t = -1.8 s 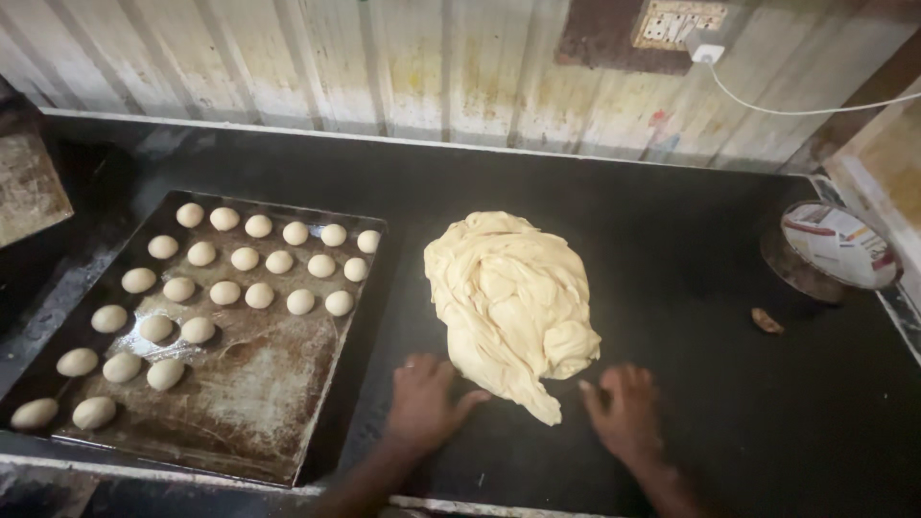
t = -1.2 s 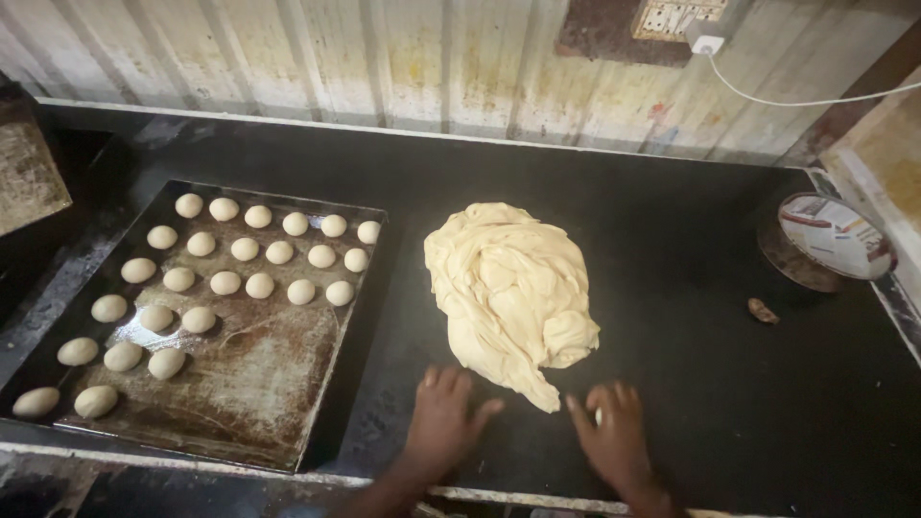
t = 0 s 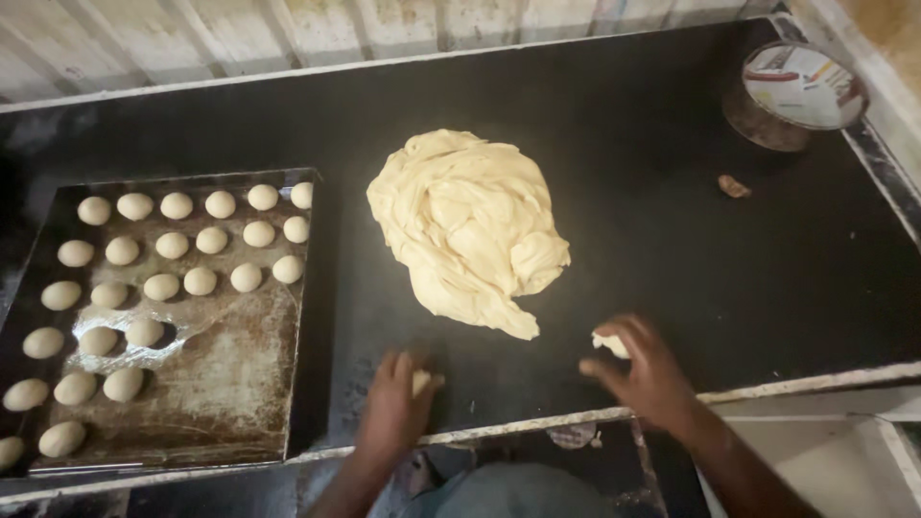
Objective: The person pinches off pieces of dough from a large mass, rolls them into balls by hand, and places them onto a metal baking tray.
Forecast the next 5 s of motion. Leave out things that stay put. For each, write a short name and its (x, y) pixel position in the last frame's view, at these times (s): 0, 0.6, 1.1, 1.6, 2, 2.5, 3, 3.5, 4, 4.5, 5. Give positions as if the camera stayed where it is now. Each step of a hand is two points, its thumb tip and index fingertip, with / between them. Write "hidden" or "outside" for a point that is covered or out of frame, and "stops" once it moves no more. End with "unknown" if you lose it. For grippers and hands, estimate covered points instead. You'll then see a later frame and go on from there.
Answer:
small dough ball: (420, 381) hidden hidden (425, 378) (485, 451) (406, 405) (407, 398) (408, 390) (409, 383) (431, 391) (332, 403)
small dough ball: (612, 344) (589, 381) (616, 352) (594, 335) (521, 419) (601, 385) (599, 357) (603, 340) (604, 340) (606, 339) (501, 331)
left hand: (440, 383)/(428, 369) (440, 412)/(438, 393) (441, 402)/(435, 386) (444, 374)/(444, 358) (506, 429)/(513, 428) (424, 395)/(407, 381) (426, 392)/(415, 371) (420, 392)/(408, 371) (433, 380)/(414, 366) (449, 391)/(442, 376) (327, 415)/(307, 388)
right hand: (585, 378)/(590, 353) (567, 367)/(578, 358) (596, 346)/(608, 333) (587, 318)/(577, 317) (500, 432)/(504, 423) (586, 373)/(590, 359) (577, 355)/(590, 344) (588, 333)/(598, 327) (589, 314)/(601, 314) (626, 347)/(629, 319) (492, 353)/(489, 323)

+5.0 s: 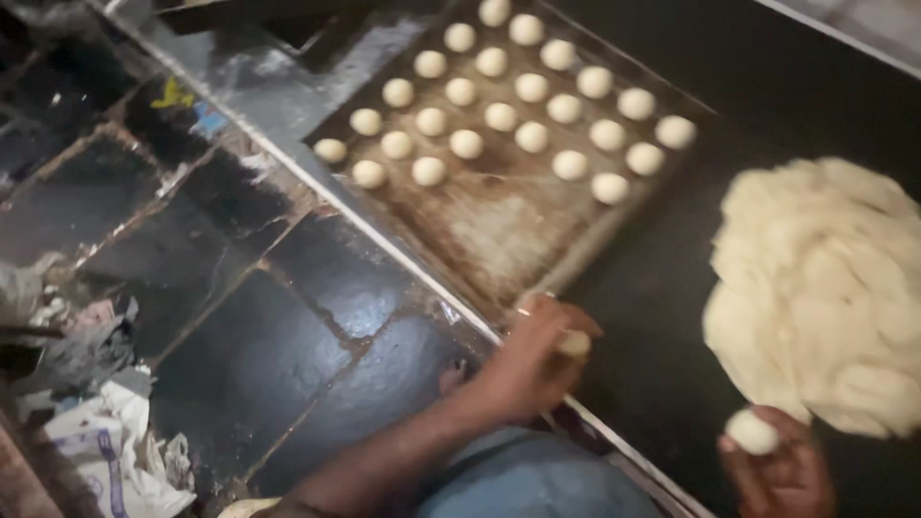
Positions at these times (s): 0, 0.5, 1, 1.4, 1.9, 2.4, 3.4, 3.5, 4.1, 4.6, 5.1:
small dough ball: (573, 344) (407, 198) (404, 194) (382, 188) stops
small dough ball: (753, 432) (486, 216) (493, 163) stops
small dough ball: hidden hidden hidden hidden hidden (763, 478) (613, 381) hidden hidden hidden hidden
left hand: (576, 359)/(590, 331) (402, 205)/(399, 166) (414, 191)/(404, 159) (372, 166)/(364, 151) (716, 470)/(770, 438) (760, 486)/(769, 464) (620, 395)/(622, 372) (657, 369)/(673, 337) (707, 386)/(682, 350) (690, 400)/(673, 367) (713, 402)/(681, 361)
right hand: (725, 440)/(751, 415) (466, 219)/(479, 179) (493, 159)/(525, 117) (635, 292)/(655, 285) (704, 436)/(730, 425) outside outside outside (829, 450)/(863, 465) (808, 448)/(841, 467) (813, 459)/(846, 479)

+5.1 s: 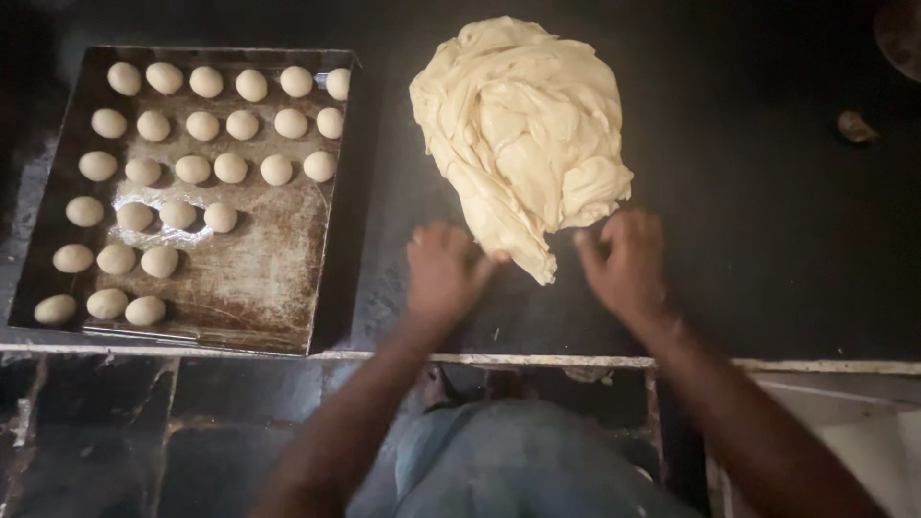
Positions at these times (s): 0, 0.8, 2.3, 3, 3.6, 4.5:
small dough ball: hidden (524, 365) (633, 312) (631, 295) (629, 280) (626, 318)
left hand: (497, 267)/(460, 254) (503, 375)/(509, 373) (446, 331)/(441, 308) (497, 267)/(473, 258) (501, 285)/(480, 284) (456, 284)/(450, 281)
right hand: (587, 248)/(611, 245) (515, 379)/(512, 371) (617, 297)/(638, 288) (614, 238)/(640, 243) (648, 259)/(643, 260) (609, 303)/(610, 308)

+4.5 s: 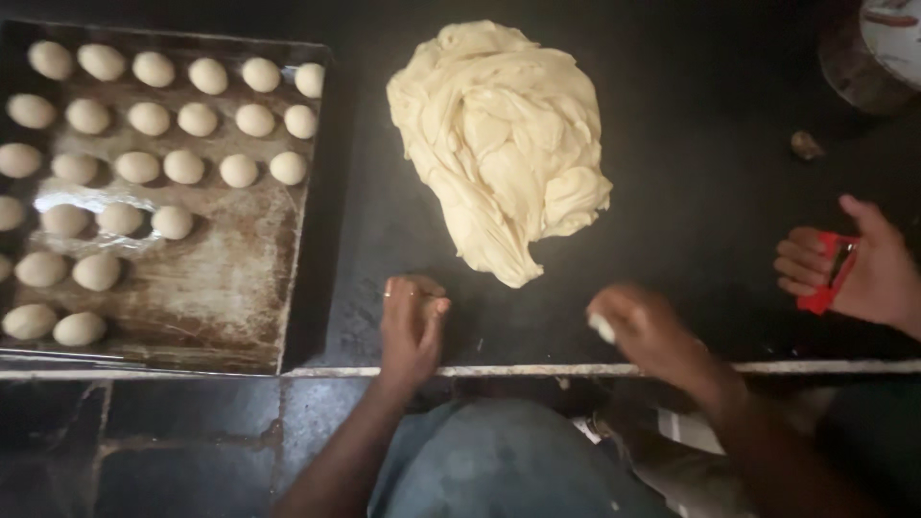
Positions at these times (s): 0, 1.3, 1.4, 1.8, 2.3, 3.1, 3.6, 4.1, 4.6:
small dough ball: hidden hidden (426, 309) (417, 314) (275, 307) (220, 221) stops
small dough ball: (603, 327) (584, 286) (602, 298) (610, 297) (409, 320) (276, 216) stops
small dough ball: hidden hidden hidden hidden hidden hidden hidden (517, 302) (526, 358)
small dough ball: hidden hidden hidden hidden hidden hidden hidden (633, 349) (493, 299)
left hand: (441, 298)/(434, 294) (434, 298)/(429, 291) (422, 296)/(422, 289) (430, 338)/(417, 312) (287, 320)/(255, 276) (177, 245)/(151, 213) (473, 329)/(486, 265) (509, 312)/(510, 285) (542, 366)/(534, 343)
right hand: (591, 314)/(591, 318) (570, 264)/(582, 267) (623, 271)/(617, 270) (600, 312)/(609, 279) (397, 343)/(378, 302) (399, 240)/(407, 228) (487, 277)/(503, 252) (624, 343)/(621, 345) (477, 290)/(467, 243)

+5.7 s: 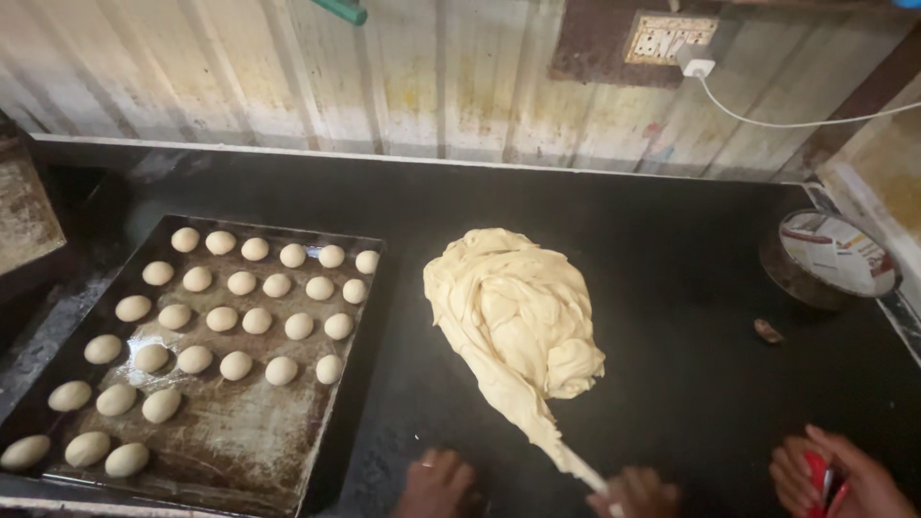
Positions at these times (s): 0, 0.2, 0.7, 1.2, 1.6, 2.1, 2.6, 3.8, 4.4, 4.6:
small dough ball: hidden hidden hidden hidden hidden (465, 447) hidden hidden hidden (435, 450)
small dough ball: (616, 505) (608, 431) (620, 445) (637, 462) (653, 480) (597, 517) hidden hidden hidden (635, 446)
left hand: (483, 456)/(463, 434) (478, 422)/(450, 404) (491, 434)/(466, 413) (498, 452)/(476, 435) (546, 469)/(533, 442) (565, 491)/(560, 487) (525, 390)/(530, 379) (503, 419)/(476, 399) (489, 461)/(487, 444) (455, 455)/(438, 440)
right hand: (806, 410)/(824, 467) (807, 427)/(839, 483) (781, 422)/(813, 474) (769, 439)/(795, 492) (638, 485)/(652, 451) outside/(590, 505) (556, 448)/(582, 436) (607, 417)/(624, 423) (579, 450)/(595, 455) (630, 426)/(640, 426)

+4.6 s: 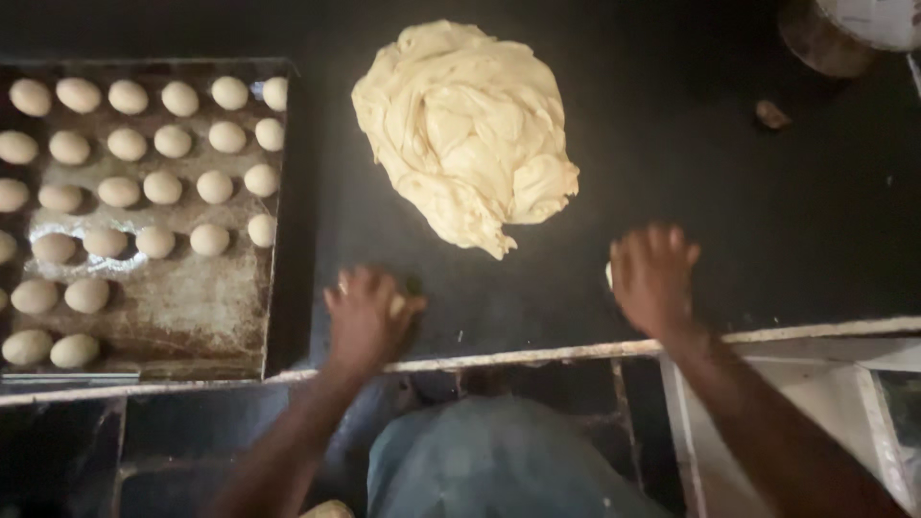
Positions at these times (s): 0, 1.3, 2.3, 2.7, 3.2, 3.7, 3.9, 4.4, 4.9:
small dough ball: (397, 305) hidden hidden (427, 305) (427, 305) (427, 305) (427, 305) (456, 310) (178, 335)
small dough ball: (613, 275) (582, 260) (604, 269) (591, 280) (596, 320) (626, 285) (624, 290) (619, 301) (349, 311)
left hand: (421, 306)/(401, 294) (494, 283)/(469, 275) (497, 289)/(472, 284) (384, 289)/(382, 273) (409, 294)/(403, 288) (406, 293)/(402, 287) (409, 290)/(405, 284) (459, 316)/(456, 298) (212, 343)/(167, 303)
right hand: (609, 255)/(621, 254) (554, 265)/(575, 255) (610, 253)/(609, 249) (568, 282)/(580, 258) (582, 315)/(585, 299) (597, 278)/(611, 271) (552, 249)/(570, 253) (605, 307)/(611, 281) (348, 333)/(332, 303)

